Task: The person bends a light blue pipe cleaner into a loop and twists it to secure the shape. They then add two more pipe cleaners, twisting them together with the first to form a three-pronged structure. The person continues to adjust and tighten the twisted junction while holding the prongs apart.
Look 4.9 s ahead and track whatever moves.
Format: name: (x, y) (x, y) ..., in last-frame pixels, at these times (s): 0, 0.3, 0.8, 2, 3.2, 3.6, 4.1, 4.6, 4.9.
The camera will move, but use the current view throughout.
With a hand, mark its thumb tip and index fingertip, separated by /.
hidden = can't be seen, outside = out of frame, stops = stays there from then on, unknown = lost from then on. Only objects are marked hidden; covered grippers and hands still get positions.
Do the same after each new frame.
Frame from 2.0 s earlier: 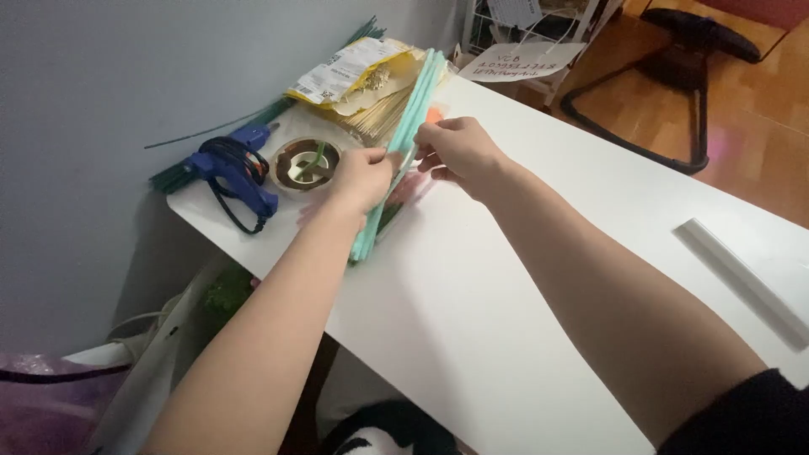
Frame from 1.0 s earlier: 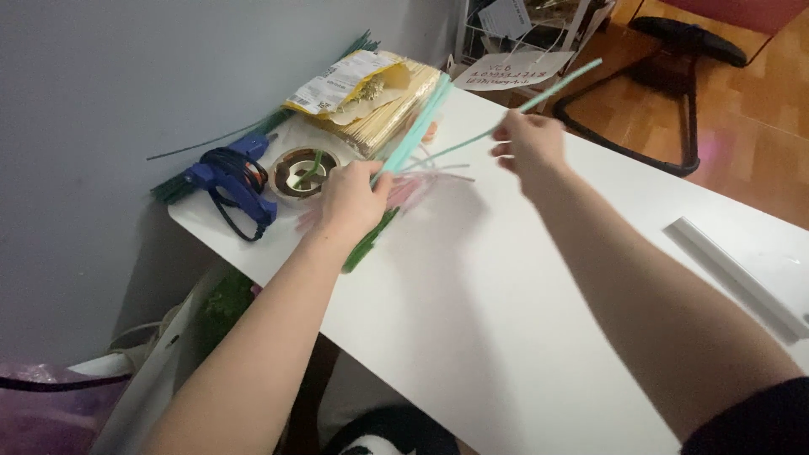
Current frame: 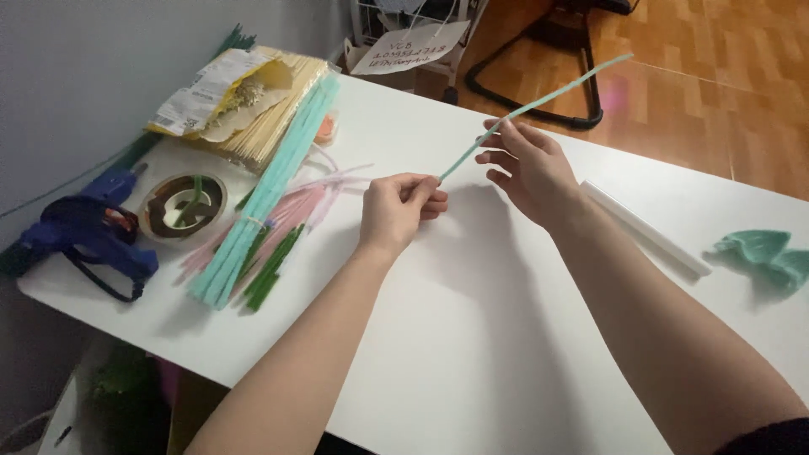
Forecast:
light blue pipe cleaner: (518, 112) (503, 124) (506, 121) (489, 133) (519, 141) (519, 151) (496, 225) (453, 293) (460, 255)
left hand: (436, 182)/(441, 183) (435, 189)/(438, 192) (438, 193)/(442, 204) (424, 173)/(427, 184) (400, 177)/(403, 194) (404, 168)/(404, 173) (399, 154)/(395, 158) (460, 172)/(465, 186) (458, 169)/(463, 184)
right hand: (501, 121)/(487, 125) (493, 120)/(482, 128) (492, 130)/(483, 137) (423, 160)/(430, 180) (632, 87)/(640, 96) (653, 109)/(639, 117) (609, 153)/(598, 158) (501, 189)/(498, 164) (464, 188)/(464, 166)

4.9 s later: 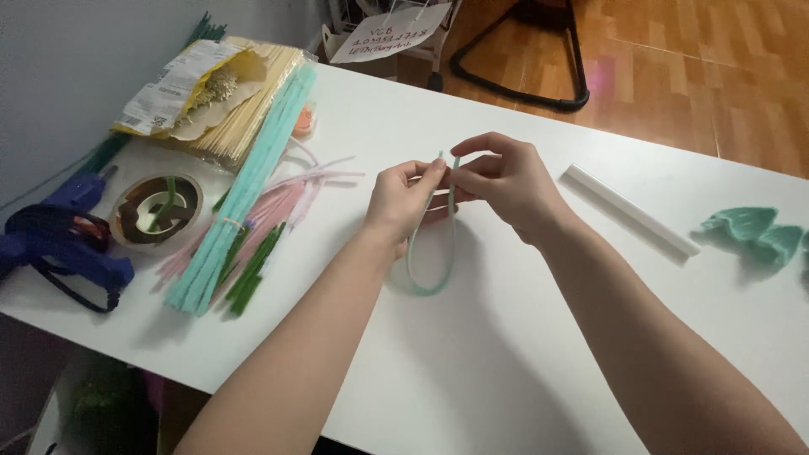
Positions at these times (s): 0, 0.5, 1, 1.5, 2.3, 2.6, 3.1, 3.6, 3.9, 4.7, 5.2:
light blue pipe cleaner: (450, 246) (447, 239) (443, 238) (447, 240) (445, 241) (444, 241) (443, 242) (445, 236) (419, 219) (427, 212) (436, 205)
left hand: (446, 157)/(452, 173) (453, 159)/(458, 173) (455, 164)/(456, 171) (454, 168)/(456, 176) (449, 172)/(453, 177) (446, 173)/(451, 178) (445, 173)/(450, 179) (452, 167)/(455, 173) (449, 153)/(461, 173) (459, 172)/(456, 171) (450, 186)/(450, 187)
right hand: (452, 178)/(452, 153) (448, 176)/(450, 153) (447, 175)/(452, 153) (464, 172)/(454, 155) (466, 179)/(450, 158) (465, 178)/(454, 154) (458, 172)/(448, 159) (439, 162)/(438, 173) (442, 154)/(437, 169) (459, 148)/(455, 161) (470, 150)/(464, 157)

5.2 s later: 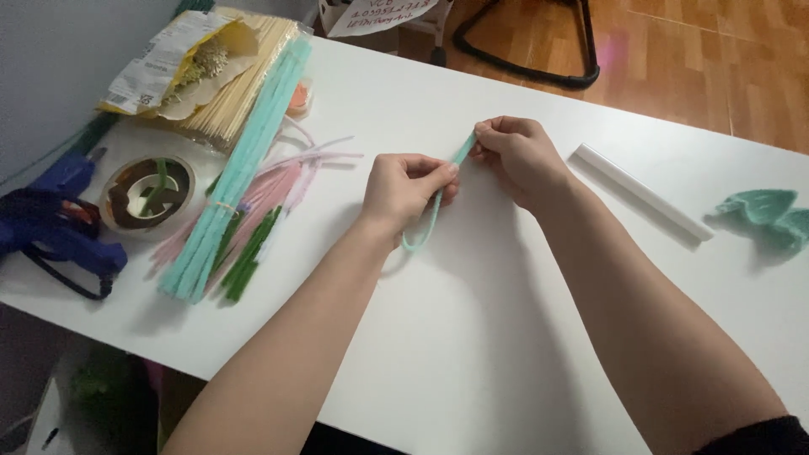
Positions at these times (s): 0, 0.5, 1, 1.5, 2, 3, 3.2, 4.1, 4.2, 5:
light blue pipe cleaner: (440, 190) (440, 180) (446, 179) (451, 162) (451, 160) (455, 159) (455, 159) (452, 160) (452, 159) (457, 150)
left hand: (455, 170)/(455, 171) (448, 160)/(450, 162) (460, 168)/(452, 164) (457, 171)/(444, 149) (446, 171)/(443, 155) (435, 184)/(431, 175) (432, 187)/(427, 178) (420, 197)/(413, 188) (420, 198)/(413, 188) (426, 187)/(421, 178)
right hand: (476, 130)/(469, 138) (459, 140)/(456, 153) (448, 144)/(454, 161) (459, 137)/(463, 154) (463, 138)/(468, 154) (470, 133)/(473, 147) (472, 133)/(475, 145) (474, 131)/(477, 142) (473, 131)/(476, 144) (439, 154)/(450, 176)

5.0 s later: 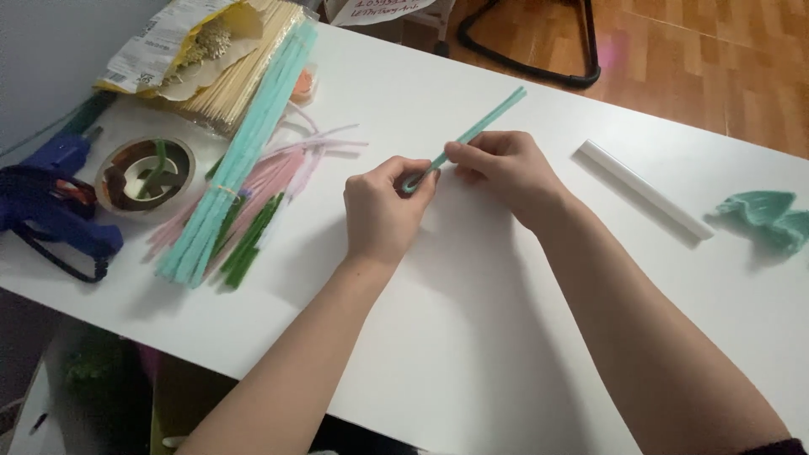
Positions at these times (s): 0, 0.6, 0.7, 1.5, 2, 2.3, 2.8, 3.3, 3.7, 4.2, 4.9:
light blue pipe cleaner: (464, 139) (474, 136) (477, 135) (486, 130) (484, 131) (485, 132) (489, 126) stops
right hand: (446, 144)/(455, 167) (447, 147)/(455, 164) (449, 148)/(457, 164) (459, 139)/(465, 156) (457, 140)/(463, 157) (459, 143)/(466, 157) (462, 136)/(468, 153) (461, 136)/(467, 151) (463, 134)/(468, 149) stops

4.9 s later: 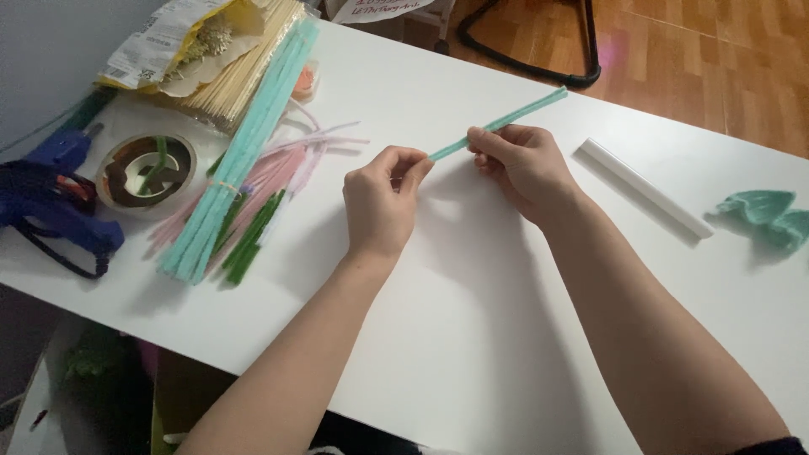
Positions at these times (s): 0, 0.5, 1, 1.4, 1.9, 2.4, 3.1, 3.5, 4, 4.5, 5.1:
light blue pipe cleaner: (496, 125) (505, 121) (513, 121) (527, 96) (469, 124) (464, 133) (521, 106) (493, 135) (452, 148) (326, 168) (326, 168)
left hand: (427, 162)/(423, 164) (426, 145)/(424, 156) (437, 141)/(425, 142) (465, 147)/(462, 152) (441, 123)/(433, 126) (434, 143)/(434, 143) (445, 147)/(440, 160) (456, 128)/(460, 137) (305, 102)/(312, 105) (246, 170)/(217, 149) (212, 160)/(221, 135)
right hand: (469, 132)/(472, 146) (470, 128)/(474, 145) (474, 128)/(471, 146) (474, 125)/(479, 142) (491, 121)/(486, 138) (487, 125)/(482, 141) (491, 117)/(483, 130) (481, 119)/(482, 136) (509, 128)/(525, 147) (278, 111)/(299, 120) (270, 113)/(272, 123)

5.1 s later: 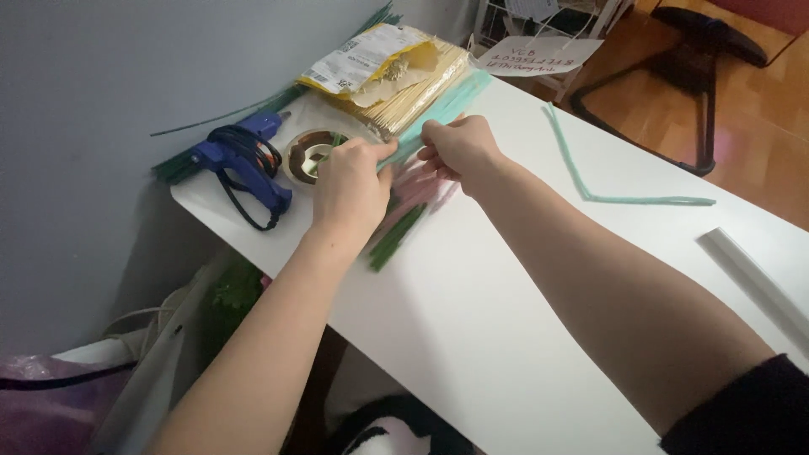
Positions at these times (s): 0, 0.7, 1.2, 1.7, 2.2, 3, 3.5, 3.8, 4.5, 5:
bundle of light blue pipe cleaners: (394, 153) (387, 159) (386, 162) (384, 157) (375, 163) stops
light blue pipe cleaner: hidden (420, 137) (439, 108) (500, 101) (613, 130) outside (796, 204) (797, 202) outside outside
left hand: (382, 168)/(392, 149) (381, 179)/(387, 153) (381, 177)/(383, 151) (376, 180)/(378, 158) (515, 172)/(514, 145) (641, 222)/(645, 210) (628, 235)/(637, 232) (630, 230)/(636, 232) (628, 243)/(640, 243) (623, 238)/(627, 228)
right hand: (430, 140)/(426, 148) (435, 111)/(436, 110) (444, 99)/(437, 107) (536, 74)/(525, 87) (676, 105)/(660, 112) (652, 206)/(642, 221) (760, 197)/(746, 212) (803, 188)/(801, 212) (785, 203)/(770, 216) outside

